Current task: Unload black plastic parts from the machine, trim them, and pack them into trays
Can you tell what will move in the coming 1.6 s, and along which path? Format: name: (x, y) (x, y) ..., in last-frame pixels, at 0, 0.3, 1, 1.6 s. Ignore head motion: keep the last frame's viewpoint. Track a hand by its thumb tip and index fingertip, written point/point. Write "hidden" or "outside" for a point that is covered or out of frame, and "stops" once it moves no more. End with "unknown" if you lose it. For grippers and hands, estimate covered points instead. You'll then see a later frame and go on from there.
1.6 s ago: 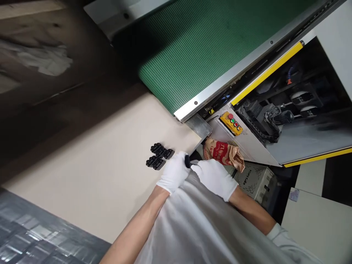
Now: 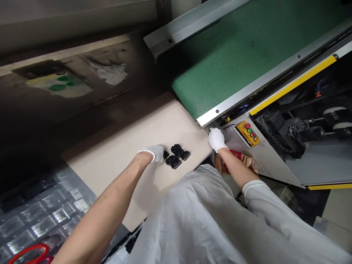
thin trimming knife: hidden (215, 136) (208, 131) (212, 134)
left hand: (169, 157)/(166, 156) (163, 157)/(163, 151) (165, 153)/(163, 151) (157, 161)/(159, 160)
right hand: (210, 134)/(210, 131) (216, 139)/(217, 133) (210, 139)/(212, 136) (215, 166)/(213, 167)

